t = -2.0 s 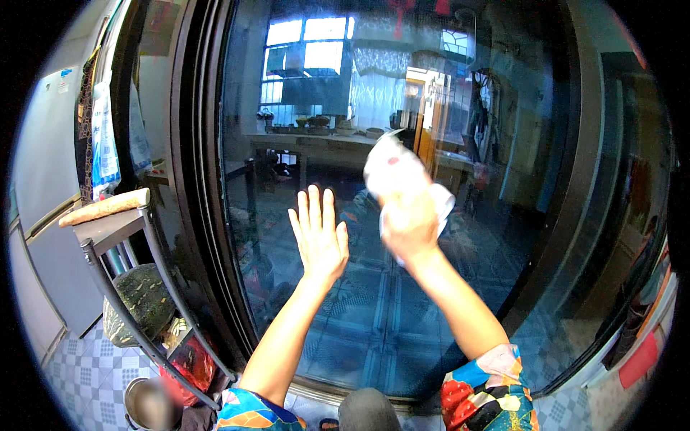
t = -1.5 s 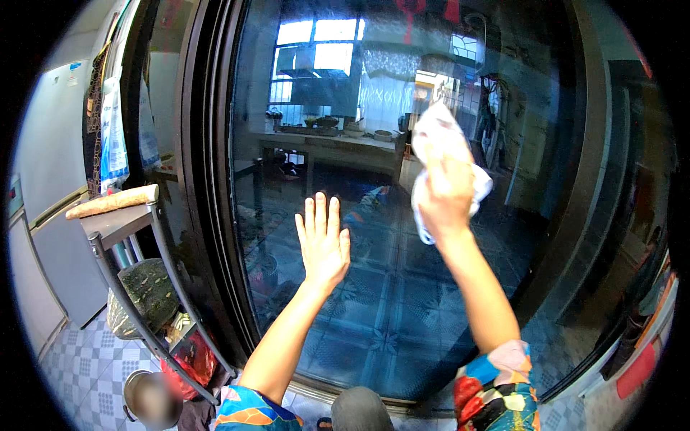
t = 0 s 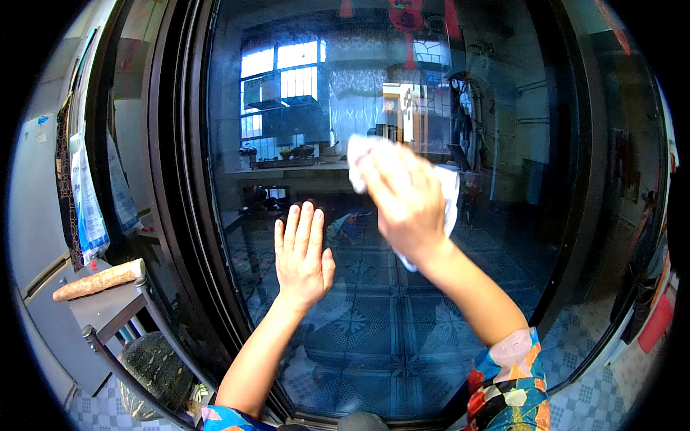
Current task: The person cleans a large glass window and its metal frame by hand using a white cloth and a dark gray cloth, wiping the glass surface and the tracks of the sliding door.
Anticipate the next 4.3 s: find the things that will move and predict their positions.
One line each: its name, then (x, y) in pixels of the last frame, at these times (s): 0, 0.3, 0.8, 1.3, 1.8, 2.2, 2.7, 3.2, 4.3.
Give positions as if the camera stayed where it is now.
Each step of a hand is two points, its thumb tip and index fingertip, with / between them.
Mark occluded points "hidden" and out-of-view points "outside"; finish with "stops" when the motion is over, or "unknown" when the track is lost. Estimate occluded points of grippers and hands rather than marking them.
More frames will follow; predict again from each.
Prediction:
white cloth: (401, 183) (387, 221) (371, 227) (326, 210) (503, 380) (490, 397) (451, 410) (352, 417) (406, 407)
dark-framed sliding glass door: (388, 194) (388, 194) (388, 194) (388, 194) (388, 194) (401, 233) (384, 289) (263, 302) (163, 269)
left hand: (327, 248)/(319, 209) (327, 249)/(317, 211) (324, 251)/(309, 214) (319, 271)/(295, 238) (462, 356)/(485, 338) (528, 363)/(528, 354) (489, 376)/(492, 368) (349, 385)/(363, 372) (302, 375)/(310, 356)
right hand: (378, 193)/(370, 164) (361, 236)/(352, 209) (349, 245)/(339, 221) (300, 233)/(290, 206) (514, 373)/(523, 363) (514, 371)/(521, 364) (481, 380)/(488, 375) (361, 395)/(369, 384) (421, 400)/(425, 391)

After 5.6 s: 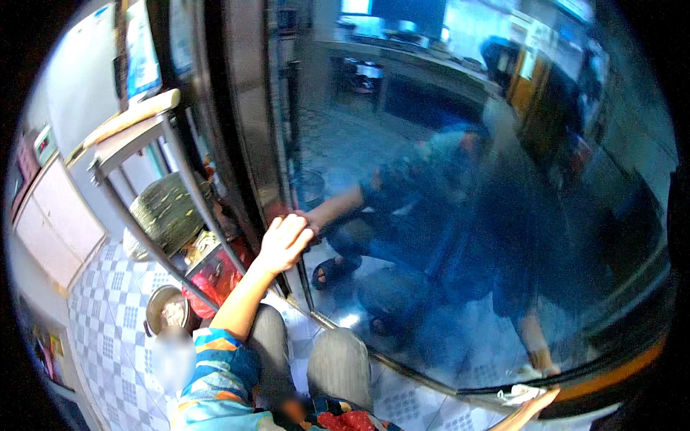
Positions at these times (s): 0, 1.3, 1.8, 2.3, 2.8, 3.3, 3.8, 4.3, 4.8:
white cloth: (521, 394) (520, 382) (502, 392) (596, 345) (599, 347) (618, 335) (657, 311) (617, 334) (663, 298)
dark-framed sliding glass door: (464, 183) (464, 154) (479, 184) (538, 153) stops
left hand: (307, 243)/(310, 228) (295, 235)/(306, 221) (257, 220)/(261, 205) (337, 249)/(342, 231) (349, 260)/(349, 230) (352, 261)/(349, 229) (433, 318)/(453, 304) (435, 343)/(453, 333) (446, 354)/(463, 334)
right hand: (559, 382)/(553, 372) (557, 368)/(547, 361) (532, 392)/(520, 393) (579, 346)/(603, 348) (589, 340)/(616, 341) (609, 327)/(637, 327) unknown

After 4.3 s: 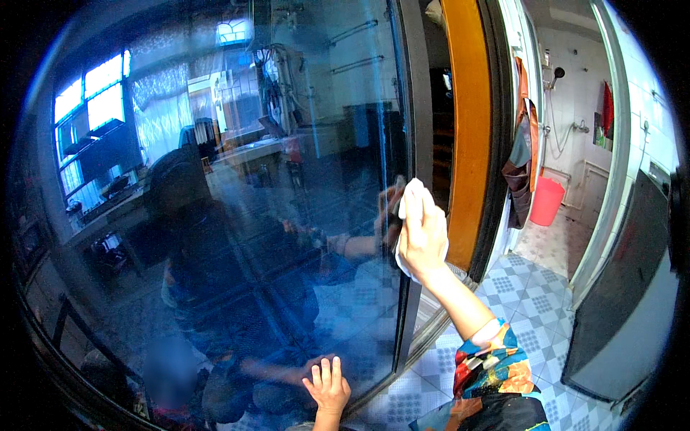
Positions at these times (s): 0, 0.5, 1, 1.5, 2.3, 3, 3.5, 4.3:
white cloth: (412, 221) (415, 159) (433, 198) (416, 187) (428, 318) (373, 287) (222, 360) (167, 280)
dark-framed sliding glass door: (243, 205) (243, 205) (243, 205) (243, 205) (214, 253) (215, 264) (207, 249) (207, 249)
left hand: (337, 375)/(333, 358) (348, 372)/(335, 353) (381, 371)/(362, 348) (374, 367)/(356, 347) (223, 412)/(193, 408) (204, 417)/(175, 411) (174, 398)/(131, 385) (175, 401)/(136, 382)
right hand: (411, 216)/(412, 186) (414, 149)/(416, 114) (424, 188)/(416, 151) (423, 178)/(423, 140) (430, 288)/(421, 289) (388, 288)/(387, 261) (214, 387)/(192, 384) (158, 305)/(124, 299)

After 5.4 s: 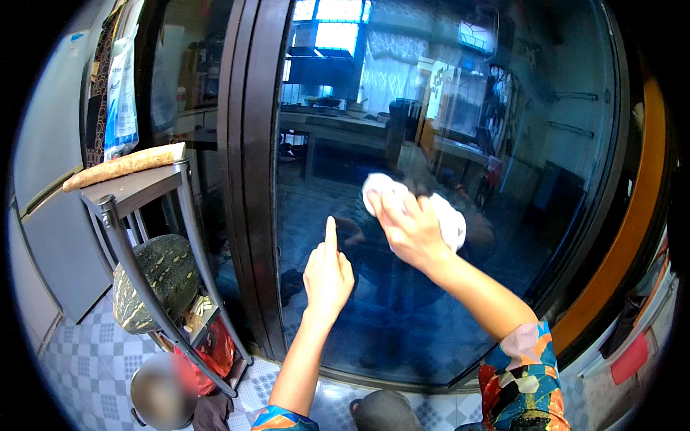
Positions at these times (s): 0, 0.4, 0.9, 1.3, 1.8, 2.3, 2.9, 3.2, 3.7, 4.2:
white cloth: (420, 210) (431, 261) (414, 252) (459, 330) (448, 339) (377, 272) (448, 343) (370, 335) (420, 321) (364, 380)
left hand: (342, 256)/(331, 218) (341, 254)/(335, 214) (341, 254)/(330, 216) (411, 278)/(406, 257) (453, 331)/(443, 314) (390, 281)/(376, 268) (456, 360)/(458, 355) (383, 349)/(379, 338) (437, 336)/(442, 325) (346, 368)/(339, 362)
right hand: (387, 210)/(377, 183) (406, 272)/(394, 254) (383, 263)/(373, 240) (465, 300)/(460, 287) (459, 317)/(459, 309) (528, 314)/(548, 308) (531, 318)/(546, 313) (530, 321)/(546, 314) (531, 318)/(547, 313) (530, 321)/(552, 313)

